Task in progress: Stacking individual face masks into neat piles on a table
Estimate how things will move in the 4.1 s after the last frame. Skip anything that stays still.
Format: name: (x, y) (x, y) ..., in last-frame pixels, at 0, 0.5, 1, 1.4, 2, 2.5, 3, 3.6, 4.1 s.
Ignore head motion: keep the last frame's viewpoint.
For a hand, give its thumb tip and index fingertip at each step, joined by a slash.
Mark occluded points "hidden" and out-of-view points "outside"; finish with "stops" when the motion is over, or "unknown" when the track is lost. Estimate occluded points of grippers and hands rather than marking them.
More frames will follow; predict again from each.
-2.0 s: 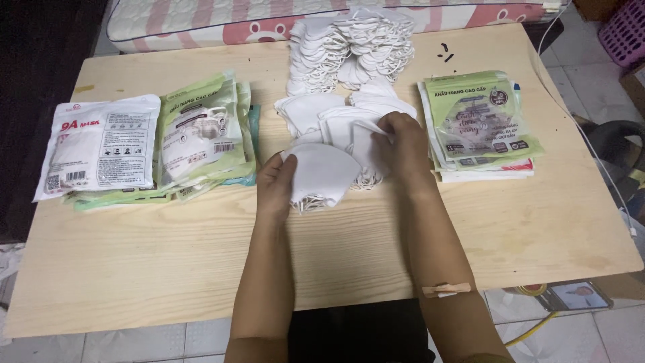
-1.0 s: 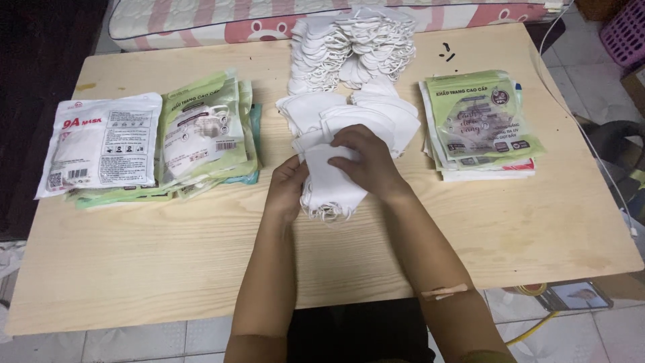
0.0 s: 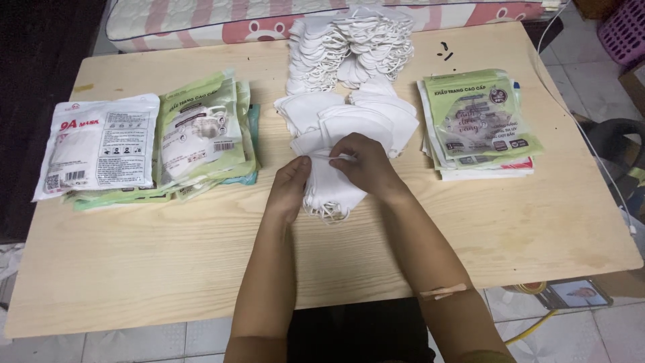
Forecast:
stack of white face masks: (331, 186) (337, 197) (338, 196) (329, 183) stops
white folded face mask: hidden (352, 139) (353, 139) (368, 123) (330, 171) hidden hidden hidden hidden
white folded face mask: hidden hidden hidden hidden hidden (352, 139) (365, 130) (333, 173) hidden
left hand: (308, 159)/(319, 155) (319, 172)/(322, 166) (321, 173)/(324, 167) (309, 162)/(312, 155) (307, 158)/(309, 151) stops
right hand: (333, 161)/(331, 154) (364, 141)/(366, 121) (365, 142)/(366, 120) (393, 112)/(402, 111) (339, 157)/(341, 149) (361, 142)/(364, 130) (385, 117)/(398, 113) (343, 151)/(341, 147) (363, 144)/(367, 129)

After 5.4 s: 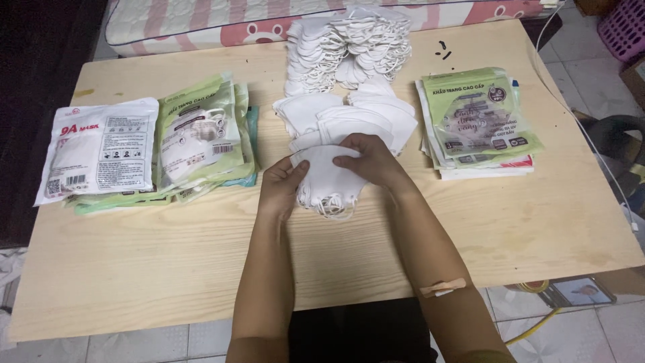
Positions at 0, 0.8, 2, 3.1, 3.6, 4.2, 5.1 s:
stack of white face masks: (330, 179) (318, 204) (337, 226) (312, 190) (337, 201) (333, 204) (331, 202)
left hand: (309, 162)/(309, 153) (304, 184)/(303, 181) (313, 209)/(335, 199) (286, 174)/(298, 177) (322, 163)/(330, 177) (311, 167)/(324, 181) (307, 166)/(321, 177)
right hand: (333, 166)/(335, 153) (345, 201)/(330, 189) (350, 213)/(343, 209) (332, 201)/(336, 177) (347, 204)/(349, 183) (341, 208)/(338, 191) (345, 196)/(340, 176)

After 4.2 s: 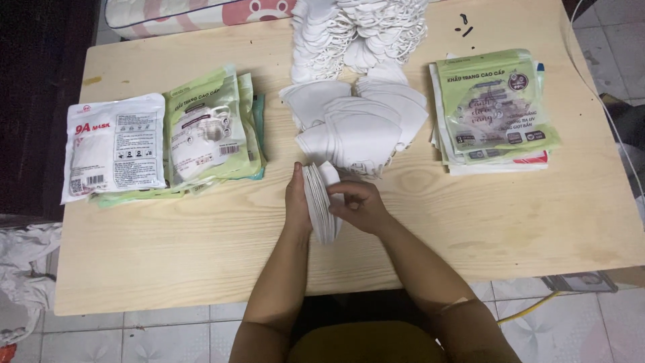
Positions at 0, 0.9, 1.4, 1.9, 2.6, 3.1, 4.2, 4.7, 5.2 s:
right hand: (330, 206)/(326, 189) (333, 194)/(326, 174) (321, 207)/(318, 187) (328, 195)/(318, 182) (320, 209)/(318, 185) (326, 197)/(316, 181) (326, 197)/(319, 172) (328, 196)/(322, 167) (323, 205)/(316, 181)

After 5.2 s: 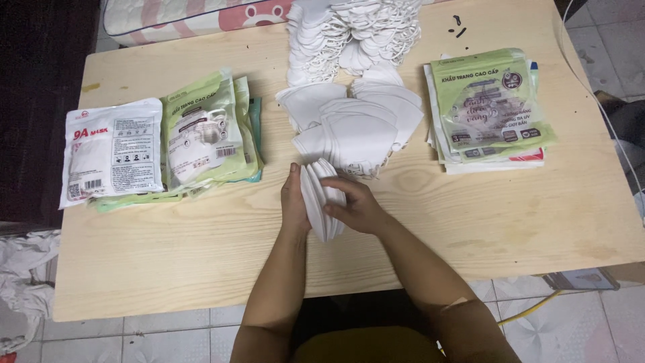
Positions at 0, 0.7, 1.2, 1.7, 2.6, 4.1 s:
stack of white face masks: (322, 200) (322, 197) (327, 196) (328, 188) (323, 220) (151, 302)
green mask pouch: (490, 101) (490, 101) (490, 101) (490, 101) (490, 101) (303, 238)
left hand: (296, 164)/(311, 169) (294, 163)/(309, 168) (300, 163)/(309, 177) (318, 187)/(273, 172) (322, 242)/(319, 227) (176, 314)/(144, 290)
right hand: (326, 205)/(320, 182) (328, 199)/(321, 183) (330, 200)/(333, 158) (338, 186)/(345, 147) (405, 180)/(388, 166) (259, 249)/(259, 224)

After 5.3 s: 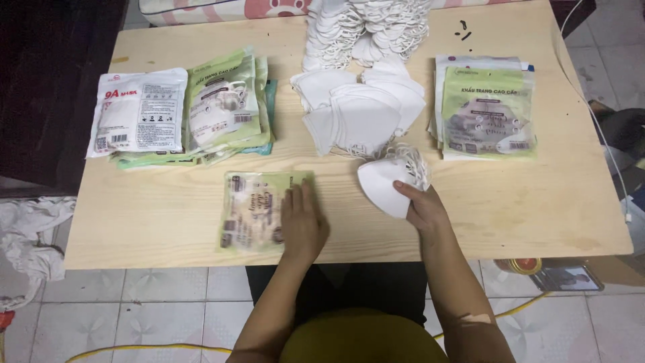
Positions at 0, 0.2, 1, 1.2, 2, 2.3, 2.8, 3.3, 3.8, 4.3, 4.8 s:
stack of white face masks: (393, 184) (391, 184) (391, 185) (391, 184) (322, 201) (317, 208) (304, 215) (277, 216) hidden hidden hidden
green mask pouch: (266, 212) (261, 210) (242, 208) (247, 207) (263, 216) (252, 214) (252, 216) (273, 212) (313, 205) (323, 212) (324, 211)
left hand: (317, 217)/(305, 182) (307, 228)/(292, 192) (277, 209)/(263, 193) (275, 207)/(269, 205) (294, 213)/(296, 213) (294, 214)/(290, 202) (303, 225)/(302, 207) (317, 226)/(319, 206) (317, 221)/(319, 200) (328, 219)/(323, 198) (297, 230)/(278, 209)
right hand: (392, 184)/(397, 166) (391, 184)/(395, 166) (390, 185)/(395, 167) (390, 187)/(395, 169) (320, 206)/(319, 186) (323, 212)/(316, 199) (302, 218)/(294, 203) (301, 220)/(292, 210) (326, 186)/(322, 176) (314, 201)/(305, 187) (360, 200)/(356, 187)

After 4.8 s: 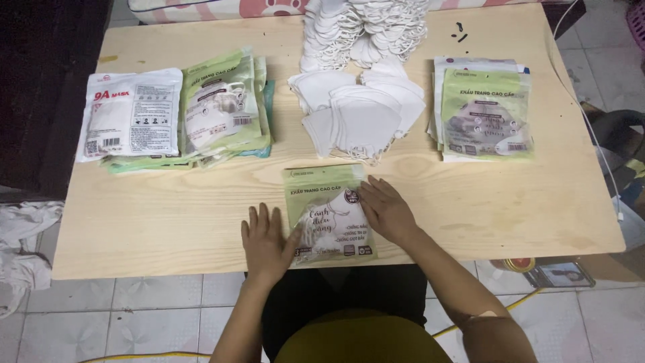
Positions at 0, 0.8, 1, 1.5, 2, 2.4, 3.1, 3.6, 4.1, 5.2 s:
green mask pouch: (329, 214) (344, 199) (346, 205) (342, 205) (341, 203) (332, 188) (217, 91) (210, 97) stops
white folded face mask: (367, 125) (367, 125) (367, 125) (367, 125) (367, 125) (367, 125) (367, 125) (367, 125) (367, 125) (344, 165)
left hand: (300, 233)/(279, 212) (373, 251)/(377, 225) (353, 218)/(350, 194) (327, 202)/(324, 182) (329, 212)/(315, 191) (282, 215)/(267, 192) (231, 231)/(222, 216) (261, 224)/(255, 208) (310, 148)/(310, 138) (325, 147)/(334, 139)
right hand: (362, 202)/(358, 190) (397, 182)/(381, 177) (391, 186)/(390, 176) (360, 211)/(362, 188) (344, 217)/(367, 182) (344, 209)/(352, 186) (223, 98)/(258, 69) (330, 111)/(335, 98) (352, 137)/(370, 103) (367, 132)/(379, 111)

